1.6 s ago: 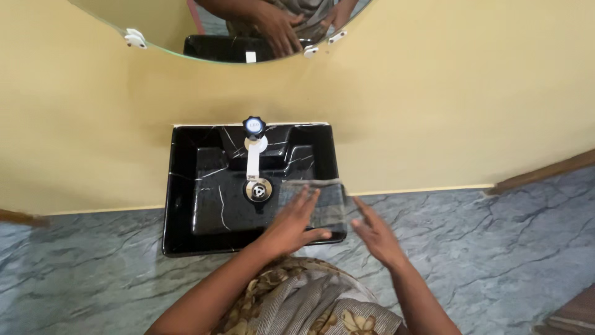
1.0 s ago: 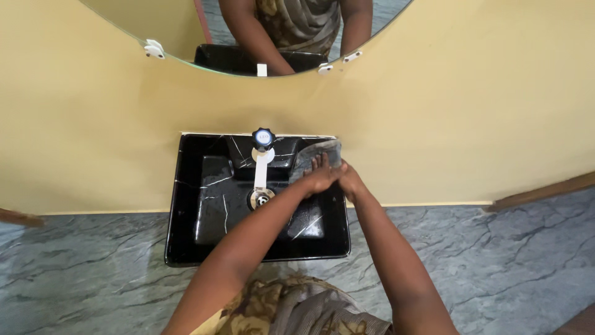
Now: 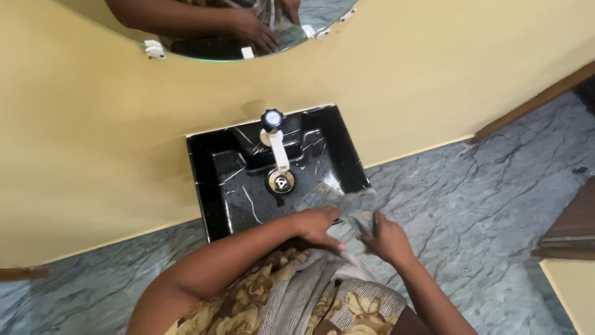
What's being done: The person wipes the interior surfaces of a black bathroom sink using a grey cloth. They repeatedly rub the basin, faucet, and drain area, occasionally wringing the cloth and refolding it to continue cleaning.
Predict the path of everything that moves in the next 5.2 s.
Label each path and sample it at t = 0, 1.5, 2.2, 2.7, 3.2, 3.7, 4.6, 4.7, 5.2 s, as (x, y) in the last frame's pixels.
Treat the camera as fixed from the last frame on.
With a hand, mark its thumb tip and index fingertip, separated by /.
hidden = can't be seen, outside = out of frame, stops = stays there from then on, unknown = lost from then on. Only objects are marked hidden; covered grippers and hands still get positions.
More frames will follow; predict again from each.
grey cloth: (346, 207) (234, 163) (288, 184) (297, 185) (302, 227) (213, 212) (216, 158) (218, 157) (230, 200)
left hand: (342, 249)/(339, 211) (245, 166)/(236, 156) (320, 220)/(297, 215) (315, 219)/(296, 194) (285, 260)/(288, 239) (173, 230)/(192, 214) (214, 171)/(206, 155) (213, 168)/(198, 153) (218, 224)/(206, 198)
right hand: (359, 237)/(370, 223) (232, 199)/(225, 189) (305, 209)/(287, 192) (311, 215)/(300, 191) (325, 252)/(300, 221) (272, 204)/(258, 203) (222, 213)/(212, 162) (223, 215)/(213, 163) (235, 250)/(221, 212)

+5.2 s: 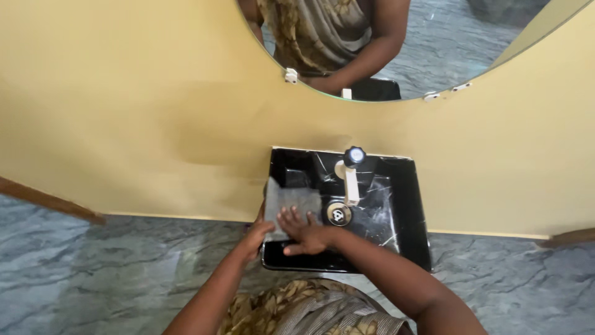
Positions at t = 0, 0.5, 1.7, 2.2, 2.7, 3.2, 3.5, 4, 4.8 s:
grey cloth: (291, 208) (284, 254) (413, 225) (381, 216) (379, 176) (393, 232) (394, 247) (335, 267) (318, 217)
left hand: (273, 226)/(268, 198) (276, 272)/(247, 269) (383, 248)/(369, 220) (426, 234)/(407, 226) (411, 194)/(385, 176) (409, 275)/(394, 248) (390, 294)/(385, 257) (307, 279)/(305, 268) (314, 243)/(311, 220)
right hand: (284, 256)/(279, 216) (315, 303)/(294, 269) (462, 246)/(452, 233) (404, 222)/(393, 214) (392, 182)/(384, 177) (409, 252)/(401, 237) (406, 263)/(404, 259) (357, 306)/(357, 279) (333, 240)/(336, 212)

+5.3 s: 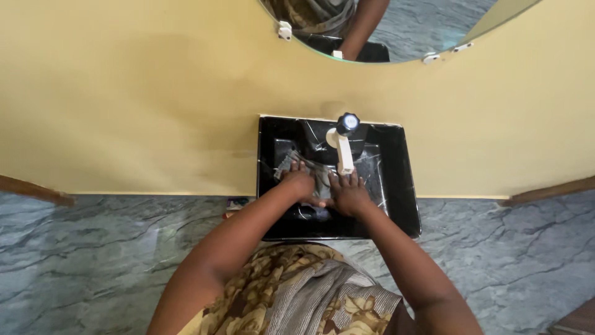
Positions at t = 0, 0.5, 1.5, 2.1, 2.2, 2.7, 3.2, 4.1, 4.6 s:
grey cloth: (316, 179) (315, 221) (294, 160) (359, 211) (366, 207) (352, 208) (341, 211) (324, 139) (329, 136)
left hand: (323, 210)/(313, 170) (301, 247)/(298, 224) (308, 178)/(291, 140) (375, 233)/(374, 231) (380, 234)/(379, 232) (336, 226)/(334, 190) (325, 207)/(322, 201) (317, 159)/(306, 130) (321, 159)/(327, 128)
right hand: (321, 202)/(331, 172) (349, 235)/(346, 218) (306, 214)/(306, 207) (376, 217)/(373, 207) (389, 217)/(386, 203) (381, 203)/(379, 195) (370, 203)/(368, 188) (348, 162)/(354, 133) (338, 155)/(343, 140)

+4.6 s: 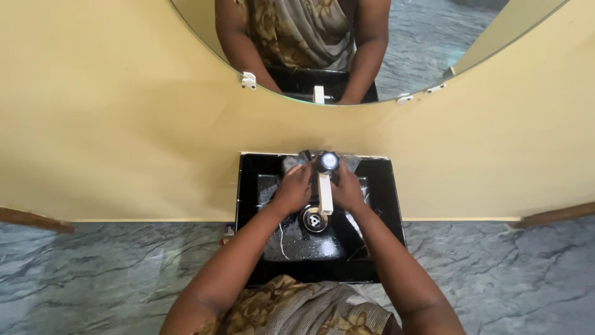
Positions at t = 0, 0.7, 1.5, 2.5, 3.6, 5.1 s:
left hand: (307, 186)/(312, 156) (313, 191)/(310, 161) (307, 189)/(294, 166) (304, 195)/(296, 165) (301, 182)/(306, 161) (303, 197)/(302, 164)
right hand: (324, 182)/(330, 166) (318, 189)/(327, 162) (320, 190)/(336, 162) (334, 191)/(339, 164) (322, 188)/(330, 163) (319, 188)/(338, 161)

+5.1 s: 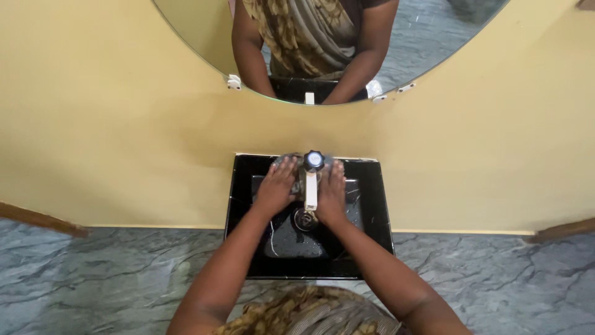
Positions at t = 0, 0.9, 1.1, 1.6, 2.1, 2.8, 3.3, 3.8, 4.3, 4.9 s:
grey cloth: (301, 169) (304, 223) (302, 258) (309, 205) (306, 186) (315, 160) (316, 166) (321, 167) (325, 167) (319, 160)
left hand: (295, 198)/(294, 165) (292, 229)/(290, 224) (286, 264)/(293, 256) (297, 211)/(291, 214) (284, 180)/(280, 187) (289, 147)/(295, 163) (297, 161)/(289, 175) (302, 167)/(296, 180) (303, 185)/(302, 185) (297, 156)/(295, 153)
right hand: (311, 190)/(329, 164) (317, 227)/(322, 220) (322, 269)/(314, 257) (320, 207)/(326, 217) (329, 186)/(330, 193) (337, 154)/(338, 146) (330, 155)/(333, 157) (335, 151)/(339, 157) (344, 151)/(348, 153) (339, 163)/(346, 159)

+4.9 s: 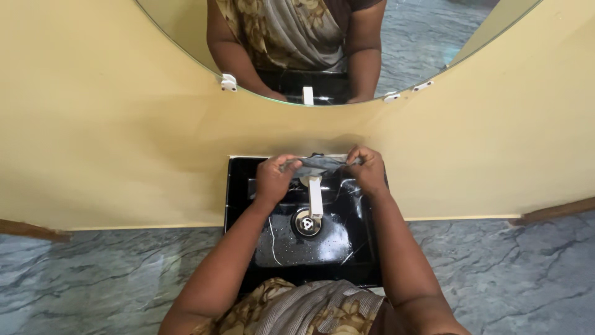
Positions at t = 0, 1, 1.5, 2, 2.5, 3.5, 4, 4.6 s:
grey cloth: (322, 166) (316, 206) (313, 190) (314, 196) (293, 202) (294, 170) (294, 174) (300, 175)
left hand: (299, 163)/(297, 159) (291, 207)/(290, 207) (293, 189)/(290, 189) (298, 191)/(295, 189) (283, 196)/(280, 196) (271, 152)/(261, 152) (280, 156)/(277, 153) (282, 155)/(282, 156)
right hand: (342, 168)/(349, 164) (340, 206)/(336, 201) (332, 195)/(332, 193) (333, 204)/(334, 205) (328, 203)/(327, 201) (324, 175)/(328, 169) (329, 186)/(332, 181) (343, 165)/(345, 163)

